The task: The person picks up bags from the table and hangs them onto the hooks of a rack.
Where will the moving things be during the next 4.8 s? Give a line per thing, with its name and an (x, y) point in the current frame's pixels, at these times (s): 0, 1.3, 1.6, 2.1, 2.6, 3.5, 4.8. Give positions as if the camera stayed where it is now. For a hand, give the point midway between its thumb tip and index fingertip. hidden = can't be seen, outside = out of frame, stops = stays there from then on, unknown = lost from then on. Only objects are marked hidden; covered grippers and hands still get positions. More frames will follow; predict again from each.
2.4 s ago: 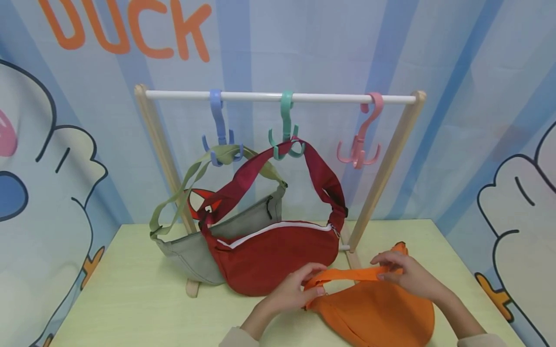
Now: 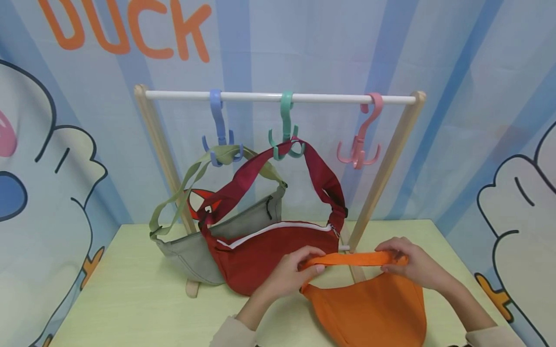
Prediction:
orange shoulder bag: (370, 308) (363, 308) (362, 308) (362, 307) (360, 306) (362, 304) (357, 299)
left hand: (320, 255) (316, 246) (315, 245) (313, 243) (313, 240) (315, 236) (313, 228)
right hand: (370, 254) (372, 249) (373, 247) (374, 243) (374, 238) (379, 234) (383, 221)

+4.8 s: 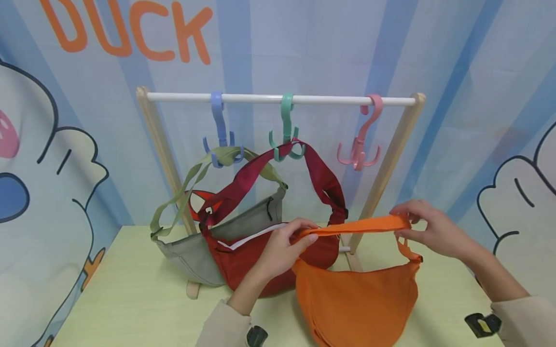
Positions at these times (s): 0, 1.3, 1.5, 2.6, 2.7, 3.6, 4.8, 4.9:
orange shoulder bag: (358, 300) (356, 296) (356, 296) (353, 287) (353, 287) (353, 281) (351, 271) (350, 270)
left hand: (313, 229) (315, 223) (316, 222) (318, 214) (318, 213) (319, 210) (318, 204) (318, 203)
right hand: (383, 222) (388, 215) (388, 214) (392, 204) (393, 203) (395, 198) (395, 190) (394, 189)

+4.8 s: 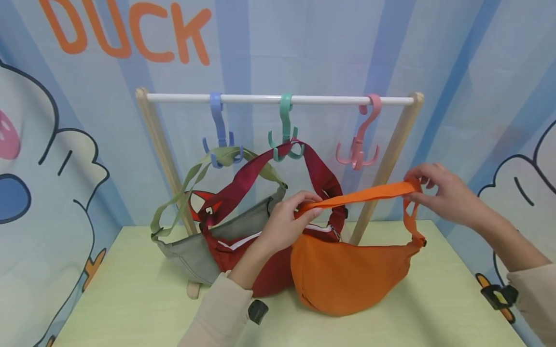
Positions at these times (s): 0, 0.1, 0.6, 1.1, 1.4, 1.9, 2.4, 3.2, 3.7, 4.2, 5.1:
orange shoulder bag: (350, 271) (350, 270) (349, 268) (349, 266) (349, 265) (349, 264) (348, 264) (346, 262) (348, 259) (349, 256) (351, 251)
left hand: (317, 204) (317, 203) (319, 200) (319, 196) (320, 195) (320, 192) (318, 190) (319, 186) (322, 183) (323, 181) (325, 172)
right hand: (394, 189) (394, 188) (395, 184) (396, 181) (397, 180) (397, 176) (395, 175) (394, 170) (397, 166) (400, 159) (400, 152)

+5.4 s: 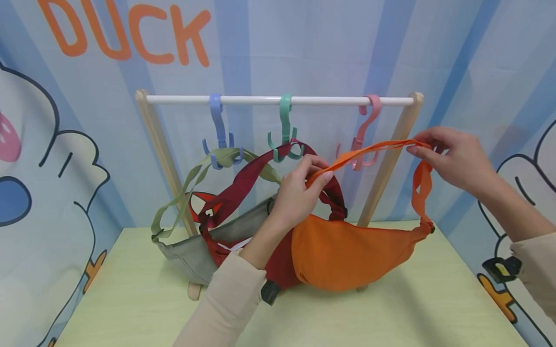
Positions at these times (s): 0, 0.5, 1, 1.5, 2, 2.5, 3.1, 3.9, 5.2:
right hand: (400, 151) (399, 150) (400, 148) (398, 146) (395, 146) (394, 143) (389, 141) (387, 140) (385, 148)

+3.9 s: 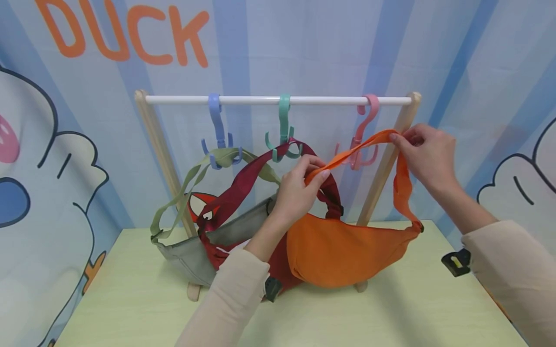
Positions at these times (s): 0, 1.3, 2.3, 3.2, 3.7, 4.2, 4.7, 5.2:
left hand: (323, 171) (321, 173) (320, 177) (320, 183) (323, 187) (322, 190) (318, 191) (315, 192)
right hand: (385, 140) (384, 148) (382, 152) (380, 156) (380, 157) (380, 160) (380, 165) (379, 165)

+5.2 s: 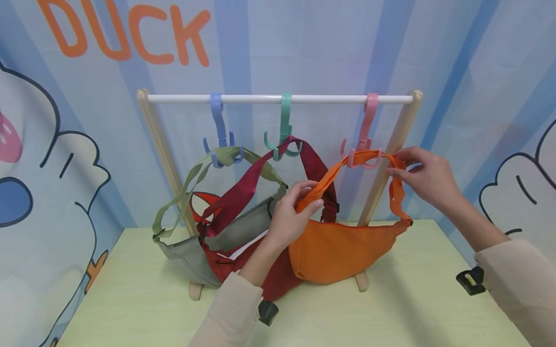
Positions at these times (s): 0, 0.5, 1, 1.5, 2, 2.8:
left hand: (316, 191) (314, 193) (309, 195) (306, 198) (300, 200) (284, 209)
right hand: (381, 164) (381, 165) (381, 166) (381, 167) (384, 171) (389, 185)

